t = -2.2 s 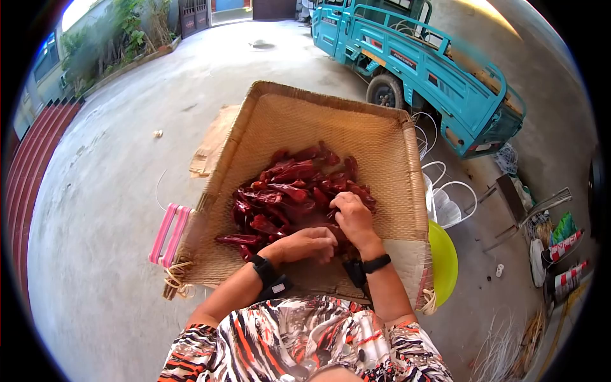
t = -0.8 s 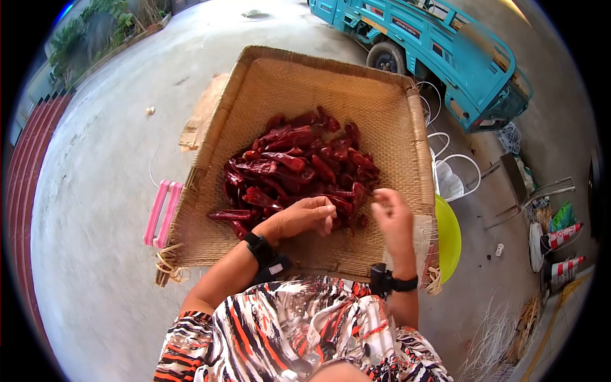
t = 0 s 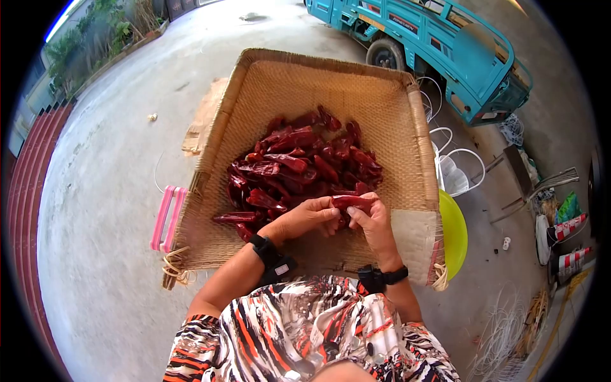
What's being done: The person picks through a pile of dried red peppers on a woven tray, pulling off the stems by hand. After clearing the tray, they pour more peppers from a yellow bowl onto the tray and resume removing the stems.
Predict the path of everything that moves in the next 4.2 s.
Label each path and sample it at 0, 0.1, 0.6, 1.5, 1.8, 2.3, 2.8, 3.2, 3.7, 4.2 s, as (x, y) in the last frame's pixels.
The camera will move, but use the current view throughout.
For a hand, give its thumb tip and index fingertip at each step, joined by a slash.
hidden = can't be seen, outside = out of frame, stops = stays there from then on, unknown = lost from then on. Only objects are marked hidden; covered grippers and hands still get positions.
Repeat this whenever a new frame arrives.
short dried red pepper: hidden hidden hidden (364, 194) (368, 192) (342, 216) (458, 212) hidden hidden hidden
broad dark red pepper: hidden hidden hidden hidden hidden hidden (346, 194) (346, 194) (352, 198) (349, 209)
right hand: (351, 207)/(356, 202) (352, 207)/(356, 202) (353, 204)/(355, 203) (369, 211)/(379, 208) (365, 210)/(374, 204) (352, 225)/(351, 215) (452, 206)/(445, 206) (353, 202)/(355, 188) (374, 200)/(368, 202) (368, 204)/(362, 207)

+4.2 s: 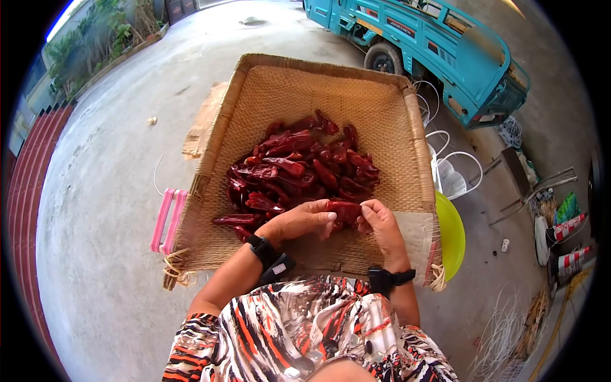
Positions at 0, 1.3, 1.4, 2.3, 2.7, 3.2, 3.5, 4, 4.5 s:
small dried red pepper: hidden (352, 208) (342, 217) hidden hidden hidden hidden hidden hidden
stubby dried red pepper: hidden hidden hidden hidden hidden (356, 187) (356, 187) (349, 199) (360, 197)
left hand: (335, 213)/(337, 217) (333, 211)/(336, 216) (334, 209)/(338, 214) (333, 213)/(338, 214) (333, 213)/(338, 213) (335, 212)/(339, 215) (336, 213)/(339, 216) (335, 205)/(339, 209) (326, 198)/(338, 205)
right hand: (365, 206)/(359, 209) (360, 222)/(362, 218) (352, 228)/(353, 224) (421, 207)/(418, 203) (420, 205)/(420, 200) (385, 209)/(382, 204) (365, 201)/(371, 188) (364, 210)/(364, 204) (378, 207)/(374, 208)

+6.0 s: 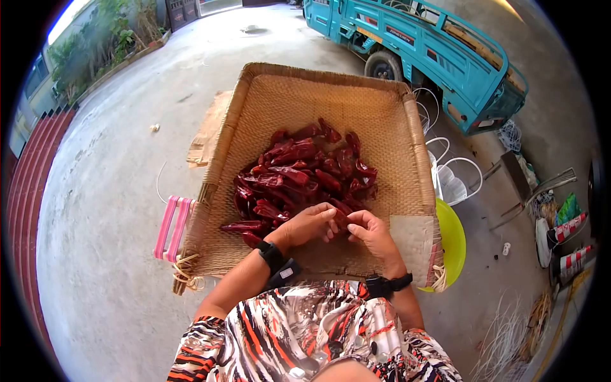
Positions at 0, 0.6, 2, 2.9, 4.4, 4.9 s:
flat dried red pepper: hidden hidden (352, 204) (368, 206) hidden hidden
dried red pepper: hidden hidden hidden hidden (337, 187) (339, 216)
right hand: (350, 225)/(348, 218) (364, 225)/(362, 221) (345, 214)/(343, 210) (391, 206)/(389, 207) (345, 196)/(347, 187) (349, 214)/(342, 203)

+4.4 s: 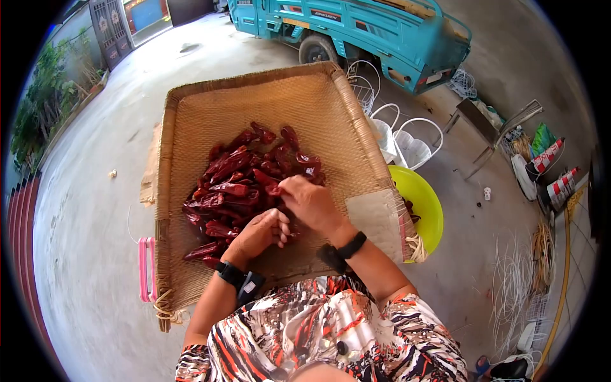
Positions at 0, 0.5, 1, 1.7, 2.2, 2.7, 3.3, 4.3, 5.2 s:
dried red pepper: (274, 189) (285, 218) (325, 180) hidden hidden hidden hidden hidden hidden
glossy dried red pepper: (307, 159) (307, 159) (307, 159) (303, 158) (269, 193) (276, 203) hidden hidden hidden
curved dried red pepper: hidden hidden hidden hidden hidden hidden (293, 174) (275, 199) (413, 170)
left hand: (272, 209)/(286, 221) (275, 211)/(285, 218) (279, 216)/(287, 216) (282, 219)/(289, 218) (263, 203)/(278, 204) (257, 201)/(278, 207) (267, 208)/(281, 210) (272, 210)/(280, 204) (272, 210)/(282, 210)
right hand: (285, 196)/(284, 187) (294, 213)/(283, 204) (323, 191)/(319, 188) (307, 165)/(309, 151) (284, 181)/(291, 188) (281, 191)/(283, 195) (363, 145)/(353, 138) (289, 195)/(288, 189) (394, 164)/(383, 156)

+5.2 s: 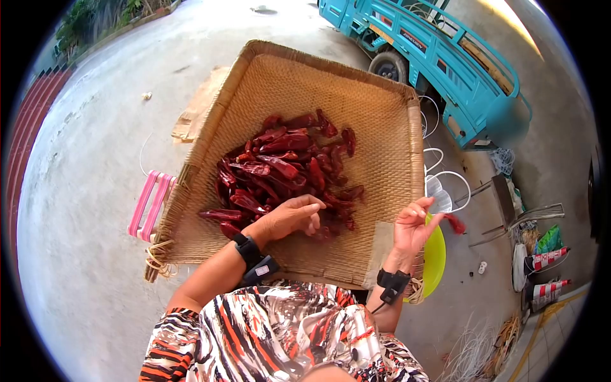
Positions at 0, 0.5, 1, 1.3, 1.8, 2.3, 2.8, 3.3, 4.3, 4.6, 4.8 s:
wrinkled dried red pepper: (350, 193) (352, 196) (327, 204) (321, 217) (445, 225) hidden hidden hidden hidden hidden hidden
long dried red pepper: hidden hidden hidden hidden hidden hidden hidden (362, 176) (338, 206) (362, 212) (425, 206)
left hand: (317, 205)/(324, 208) (317, 209)/(324, 209) (317, 205)/(322, 202) (315, 206)/(319, 210) (317, 209)/(326, 206) (317, 211)/(325, 207) (317, 212)/(325, 209) (318, 211)/(325, 209) (321, 231)/(321, 224) (325, 227)/(328, 221) (323, 223)/(327, 219)
right hand: (440, 210)/(434, 199) (364, 197)/(359, 186) (336, 217)/(337, 207) (327, 223)/(326, 214) (445, 225)/(434, 213) (341, 155)/(349, 140) (330, 148)/(327, 142) (350, 190)/(346, 179) (338, 211)/(339, 205) (374, 212)/(374, 209) (431, 222)/(429, 219)

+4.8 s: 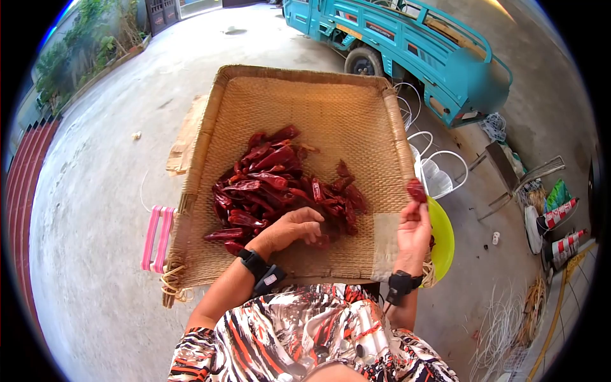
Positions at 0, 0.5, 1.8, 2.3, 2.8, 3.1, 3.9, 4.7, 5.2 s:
dried red pepper: (356, 198) (360, 195) (444, 200) hidden hidden hidden hidden hidden hidden
dried red pepper: (342, 183) (342, 183) (342, 183) (341, 185) (337, 199) (324, 221) (437, 219) hidden hidden
slender dried red pepper: hidden hidden hidden hidden hidden hidden (353, 217) (339, 209) (318, 196)
left hand: (319, 225)/(322, 221) (317, 224)/(321, 221) (316, 220)/(322, 215) (315, 221)/(321, 216) (313, 216)/(321, 211) (313, 214)/(317, 215) (312, 213)/(320, 203) (313, 216)/(320, 209) (315, 215)/(325, 211)
right hand: (425, 204)/(422, 201) (360, 202)/(367, 193) (441, 209)/(432, 203) (350, 189)/(346, 179) (338, 210)/(346, 205) (321, 230)/(326, 220) (420, 200)/(411, 195) (337, 215)/(342, 203) (328, 217)/(330, 211)

